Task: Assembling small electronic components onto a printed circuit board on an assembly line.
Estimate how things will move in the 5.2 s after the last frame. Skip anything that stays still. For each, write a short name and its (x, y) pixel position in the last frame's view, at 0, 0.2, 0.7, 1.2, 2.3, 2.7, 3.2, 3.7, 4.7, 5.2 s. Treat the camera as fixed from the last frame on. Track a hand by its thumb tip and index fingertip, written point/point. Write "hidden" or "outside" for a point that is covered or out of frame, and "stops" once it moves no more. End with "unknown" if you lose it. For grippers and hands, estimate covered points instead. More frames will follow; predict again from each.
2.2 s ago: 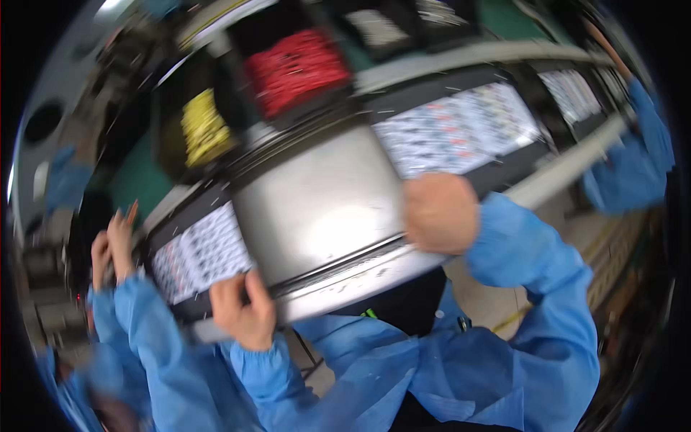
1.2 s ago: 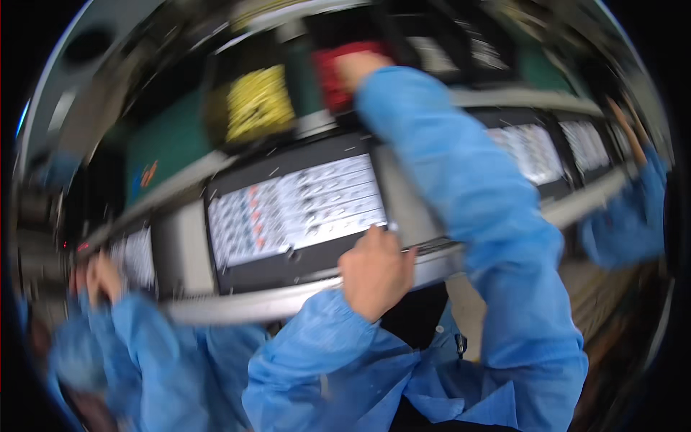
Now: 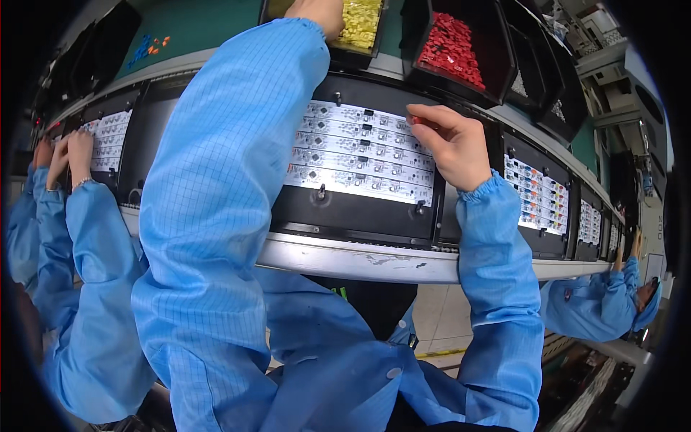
small yellow component: hidden hidden hidden (373, 105) hidden hidden hidden hidden (387, 116) (387, 116)
left hand: (323, 23)/(323, 15) (313, 20)/(310, 11) outside (473, 106)/(474, 93) (461, 95)/(459, 90) (481, 98)/(475, 100) (480, 114)/(474, 109) (473, 116)/(470, 111) (316, 1)/outside (270, 30)/(272, 20)
right hand: (416, 129)/(409, 110) (406, 137)/(398, 118) (456, 108)/(449, 98) (475, 115)/(471, 108) (480, 114)/(474, 103) (504, 65)/(498, 59) (501, 49)/(494, 45) (502, 48)/(495, 44) (433, 119)/(436, 113) (386, 134)/(387, 124)

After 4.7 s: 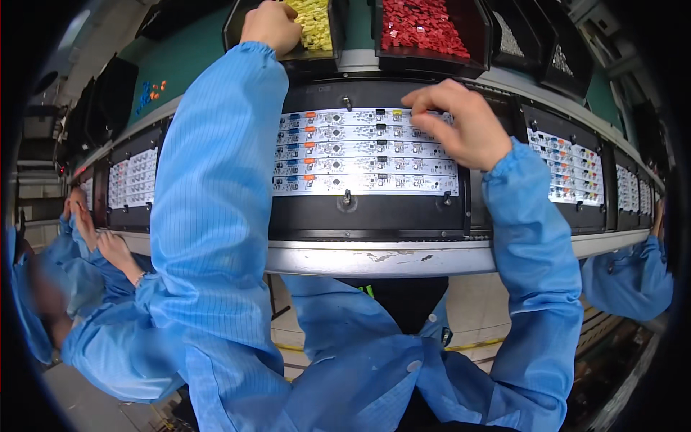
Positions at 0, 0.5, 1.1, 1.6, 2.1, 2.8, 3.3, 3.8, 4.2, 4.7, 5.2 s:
left hand: (291, 23)/(294, 16) (258, 60)/(259, 49) (263, 64)/(260, 56) (256, 53)/(256, 49) (245, 59)/(246, 52) (328, 37)/(329, 24) (455, 117)/(461, 106) (461, 102)/(471, 96) (468, 111)/(475, 111) (462, 112)/(468, 111) (459, 112)/(469, 109)
right hand: (420, 118)/(422, 112) (378, 140)/(378, 131) (388, 142)/(380, 129) (389, 138)/(382, 130) (377, 145)/(366, 140) (380, 22)/(378, 15) (429, 24)/(429, 14) (463, 24)/(462, 20) (462, 25)/(459, 17) (443, 24)/(439, 16) (451, 25)/(447, 14)

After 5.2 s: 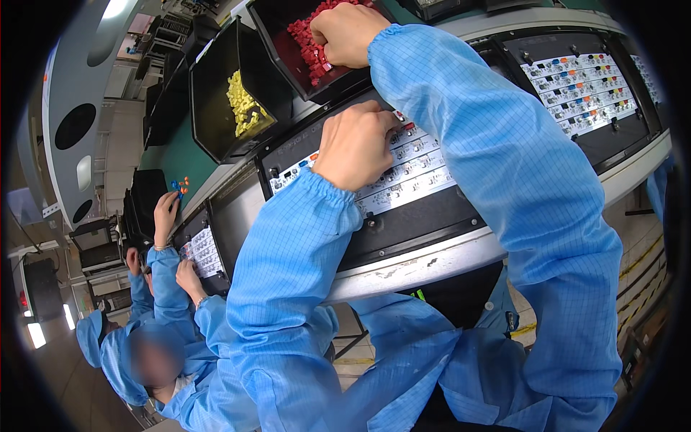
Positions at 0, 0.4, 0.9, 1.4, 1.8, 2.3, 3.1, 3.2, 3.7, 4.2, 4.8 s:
small yellow component: hidden hidden hidden hidden hidden hidden (242, 144) (274, 165) (360, 175) (397, 148) hidden
left hand: (383, 138)/(397, 125) (339, 132)/(349, 124) (237, 145)/(233, 142) (232, 158)/(228, 150) (233, 157)/(227, 148) (227, 158)/(217, 148) (209, 170)/(217, 145) (241, 193)/(248, 165) (342, 193)/(348, 182) (387, 157)/(390, 144) (406, 136)/(414, 127)
right hand: (335, 52)/(327, 43) (306, 65)/(296, 62) (367, 188)/(357, 184) (357, 189)/(345, 188) (356, 190)/(344, 189) (354, 198)/(344, 194) (288, 87)/(286, 82) (303, 85)/(303, 77) (300, 59)/(307, 52) (322, 54)/(318, 44) (320, 44)/(314, 40)

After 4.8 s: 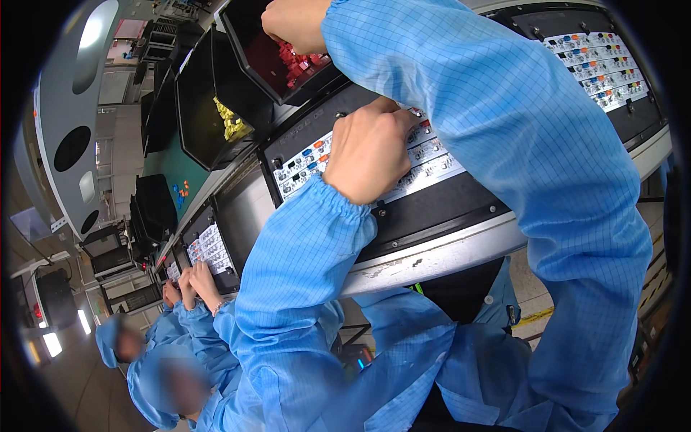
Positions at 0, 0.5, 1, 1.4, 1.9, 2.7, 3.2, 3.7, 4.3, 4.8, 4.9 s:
small yellow component: hidden hidden hidden hidden hidden hidden hidden (302, 202) (342, 189) (376, 162) hidden
left hand: (401, 134)/(409, 123) (405, 149)/(418, 132) (362, 172)/(368, 159) (334, 177)/(338, 173) (219, 160)/(215, 152) (200, 167)/(200, 163) (176, 161)/(179, 159) (264, 227)/(280, 203) (322, 205)/(336, 201) (360, 187)/(366, 174) (364, 181)/(371, 168)
right hand: (297, 39)/(290, 35) (321, 38)/(319, 29) (258, 84)/(257, 71) (310, 128)/(300, 120) (380, 195)/(365, 193) (378, 189)/(369, 169) (374, 185)/(375, 140) (257, 96)/(264, 82) (281, 64)/(286, 64) (286, 57)/(291, 54) (290, 51)/(295, 46)

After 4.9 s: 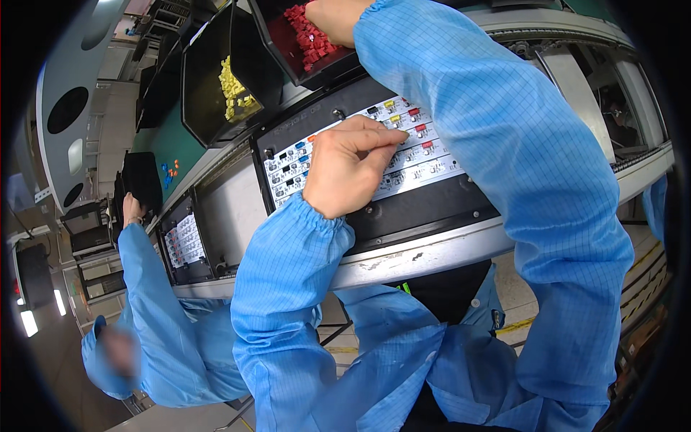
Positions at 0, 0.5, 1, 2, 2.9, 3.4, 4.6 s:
small red component: hidden hidden hidden hidden (398, 190) (398, 189) (328, 224)
left hand: (392, 149)/(401, 137) (412, 143)/(417, 135) (406, 156)/(417, 142) (390, 163)/(405, 154) (237, 128)/(229, 122) (185, 131)/(184, 125) (323, 263)/(330, 248)
right hand: (327, 19)/(331, 16) (330, 25)/(330, 22) (323, 25)/(327, 21) (429, 107)/(421, 95) (408, 188)/(396, 187) (410, 189)/(395, 186) (341, 255)/(331, 245)

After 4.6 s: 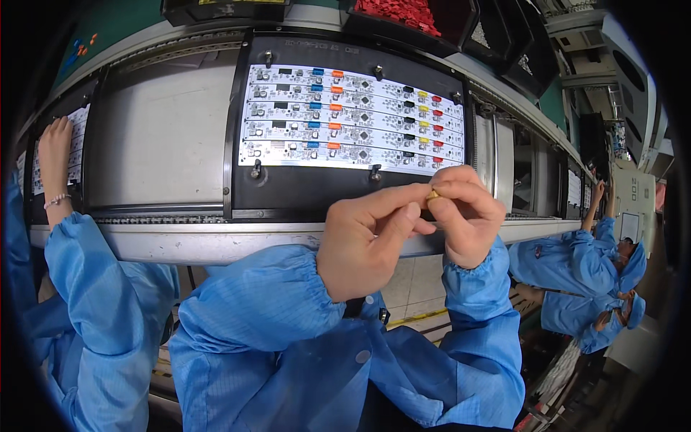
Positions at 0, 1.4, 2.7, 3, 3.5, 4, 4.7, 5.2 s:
black carrier tray with white circuit board panel: (369, 119) (369, 119) (441, 129) (493, 145) (558, 180) (568, 190) stops
small red component: (436, 99) (436, 99) (481, 106) (534, 137) (585, 179) hidden hidden hidden
small yellow component: (422, 95) (422, 95) (469, 101) (528, 134) (584, 177) hidden hidden hidden
small red component: (437, 113) (437, 113) (482, 120) (535, 149) (586, 189) hidden hidden hidden
small yellow component: (423, 109) (423, 109) (473, 116) (531, 147) (586, 188) hidden hidden hidden
small red component: (437, 129) (437, 129) (482, 134) (535, 160) (586, 199) hidden hidden hidden
small yellow component: (423, 124) (423, 124) (473, 131) (531, 159) (586, 197) hidden hidden hidden
small red component: (437, 144) (437, 144) (481, 149) (534, 173) (586, 208) hidden hidden hidden
small yellow component: (423, 140) (423, 140) (471, 146) (530, 172) (585, 207) hidden hidden hidden
small red component: (437, 160) hidden (520, 179) (573, 206) (611, 237) hidden hidden hidden
small yellow component: (432, 194) (413, 157) (506, 176) (567, 204) (609, 235) hidden hidden hidden
left hand: (418, 210)/(430, 191) (388, 251)/(396, 242) (484, 302)/(504, 297) (485, 308)/(501, 309) (491, 326)/(503, 326) (551, 347)/(563, 345) (542, 196)/(518, 182) (531, 187)/(510, 170)
right hand: (430, 206)/(433, 188) (429, 169)/(420, 158) (365, 250)/(363, 245) (460, 237)/(460, 242) (554, 220)/(556, 229) (506, 178)/(510, 176) (491, 232)/(488, 227) (474, 219)/(471, 209)

